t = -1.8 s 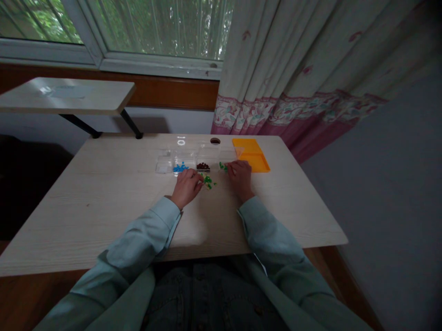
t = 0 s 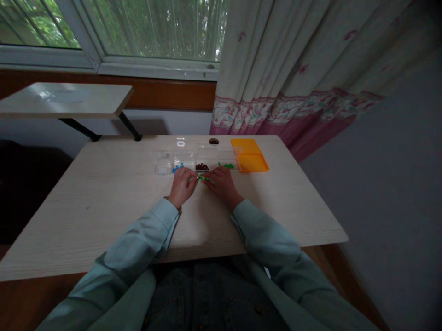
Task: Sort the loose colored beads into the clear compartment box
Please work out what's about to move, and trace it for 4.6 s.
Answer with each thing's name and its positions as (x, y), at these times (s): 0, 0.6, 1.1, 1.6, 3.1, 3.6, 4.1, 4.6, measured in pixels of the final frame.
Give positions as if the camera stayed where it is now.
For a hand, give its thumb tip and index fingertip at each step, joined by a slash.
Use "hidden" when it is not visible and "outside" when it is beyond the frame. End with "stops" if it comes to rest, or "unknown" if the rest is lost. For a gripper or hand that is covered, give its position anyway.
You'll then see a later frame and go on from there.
green bead: (198, 177) (212, 172) (230, 165) hidden hidden hidden hidden hidden
green bead: hidden hidden hidden hidden (200, 180) (198, 177) (200, 177) (212, 173)
right hand: (204, 182)/(202, 176) (212, 174)/(213, 173) (230, 165)/(230, 165) (230, 164)/(230, 165) (227, 165)/(226, 167) (225, 166)/(224, 167) (203, 182)/(199, 179) (215, 173)/(213, 173)

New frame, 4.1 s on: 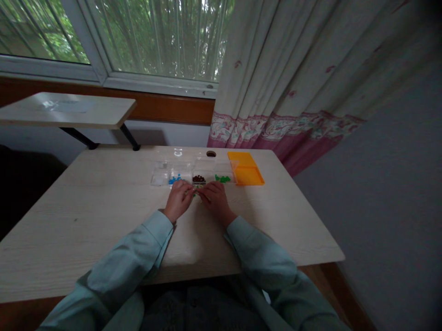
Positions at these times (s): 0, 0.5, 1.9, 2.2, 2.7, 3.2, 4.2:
green bead: (196, 188) (209, 184) hidden hidden hidden hidden hidden
green bead: hidden hidden (197, 190) (196, 186) (197, 189) (214, 181) hidden
right hand: (199, 194)/(196, 191) (212, 185)/(210, 185) (214, 183)/(212, 182) (200, 194)/(199, 188) (199, 193)/(198, 192) (215, 182)/(215, 182) (224, 178)/(223, 179)

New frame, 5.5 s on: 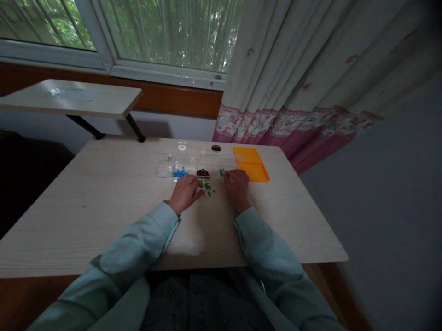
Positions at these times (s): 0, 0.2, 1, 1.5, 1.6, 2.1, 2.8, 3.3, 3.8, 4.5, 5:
green bead: (202, 188) (202, 187) (200, 183) (200, 183) (200, 183) (229, 171) hidden hidden hidden hidden hidden
left hand: (204, 192)/(201, 188) (203, 191)/(199, 190) (199, 182)/(195, 187) (198, 182)/(195, 187) (197, 181)/(195, 187) (196, 180)/(194, 186) (202, 188)/(204, 186) (204, 193)/(206, 188) (203, 193)/(202, 190) (198, 183)/(197, 184) (199, 183)/(198, 186)
right hand: (225, 174)/(224, 174) (224, 174)/(224, 174) (201, 188)/(200, 185) (201, 188)/(199, 186) (203, 187)/(201, 186) (230, 172)/(230, 172) (229, 172)/(227, 174) (228, 172)/(227, 173) (227, 173)/(225, 173) (204, 186)/(202, 182) (202, 188)/(201, 186)

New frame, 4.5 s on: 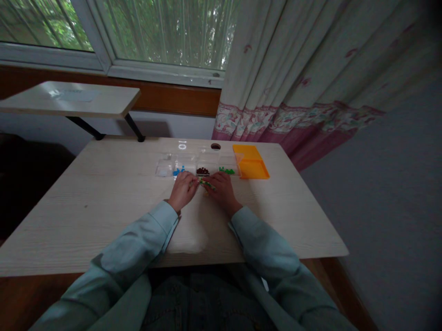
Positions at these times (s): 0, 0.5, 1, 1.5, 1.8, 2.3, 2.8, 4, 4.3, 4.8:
green bead: (200, 180) (200, 183) (218, 173) (228, 170) hidden hidden hidden hidden hidden hidden
green bead: hidden hidden hidden hidden (209, 191) (209, 190) (203, 183) (201, 183) (216, 175) (228, 170)
left hand: (198, 181)/(198, 183) (199, 182)/(198, 184) (198, 181)/(197, 184) (198, 180)/(197, 183) (200, 184)/(201, 184) (211, 194)/(208, 188) (202, 184)/(200, 184) (200, 180)/(198, 186) (198, 177)/(196, 184) (197, 177)/(196, 183)
right hand: (204, 185)/(203, 180) (202, 186)/(201, 185) (218, 174)/(218, 175) (229, 171)/(227, 171) (228, 170)/(226, 171) (227, 171)/(225, 170) (226, 171)/(224, 171) (203, 186)/(202, 185) (217, 175)/(217, 176) (228, 171)/(227, 171)

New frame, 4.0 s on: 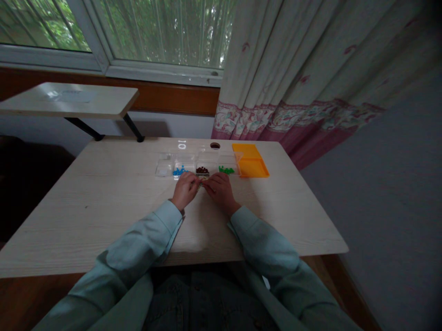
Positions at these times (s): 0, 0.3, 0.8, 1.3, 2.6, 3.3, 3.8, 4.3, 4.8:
green bead: (201, 182) (215, 174) (228, 169) hidden hidden hidden hidden hidden hidden
green bead: hidden hidden hidden (198, 181) (198, 177) (201, 180) (200, 182) (222, 169) (228, 169)
left hand: (200, 179)/(198, 185) (197, 177)/(196, 184) (197, 177)/(196, 183) (197, 182)/(199, 180) (197, 177)/(196, 180) (201, 182)/(200, 177) (198, 182)/(201, 177) (195, 178)/(198, 174) (196, 178)/(198, 175)
right hand: (202, 185)/(202, 185) (217, 174)/(217, 175) (228, 170)/(226, 170) (228, 169)/(226, 169) (220, 173)/(218, 173) (203, 185)/(202, 181) (202, 186)/(202, 184) (222, 171)/(221, 171) (229, 170)/(228, 170)

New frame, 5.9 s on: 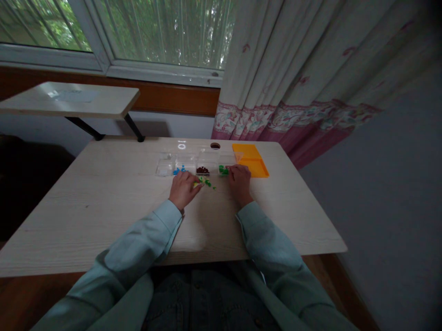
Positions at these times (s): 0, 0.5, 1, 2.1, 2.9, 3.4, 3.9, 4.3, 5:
green bead: hidden (200, 185) (199, 180) (228, 169) hidden hidden hidden hidden hidden
green bead: hidden hidden hidden (208, 184) (208, 184) (205, 182) (201, 180) (200, 181) (226, 169)
left hand: (201, 185)/(199, 182) (201, 186)/(198, 185) (198, 179)/(197, 182) (202, 184)/(200, 181) (208, 190)/(208, 186) (206, 184)/(204, 184) (200, 177)/(198, 184) (199, 178)/(199, 185) (188, 173)/(191, 177)
right hand: (230, 170)/(227, 169) (229, 170)/(227, 169) (212, 179)/(210, 176) (229, 169)/(228, 170) (227, 170)/(225, 170) (225, 170)/(224, 170) (202, 185)/(200, 181) (202, 185)/(201, 184) (227, 170)/(226, 170)

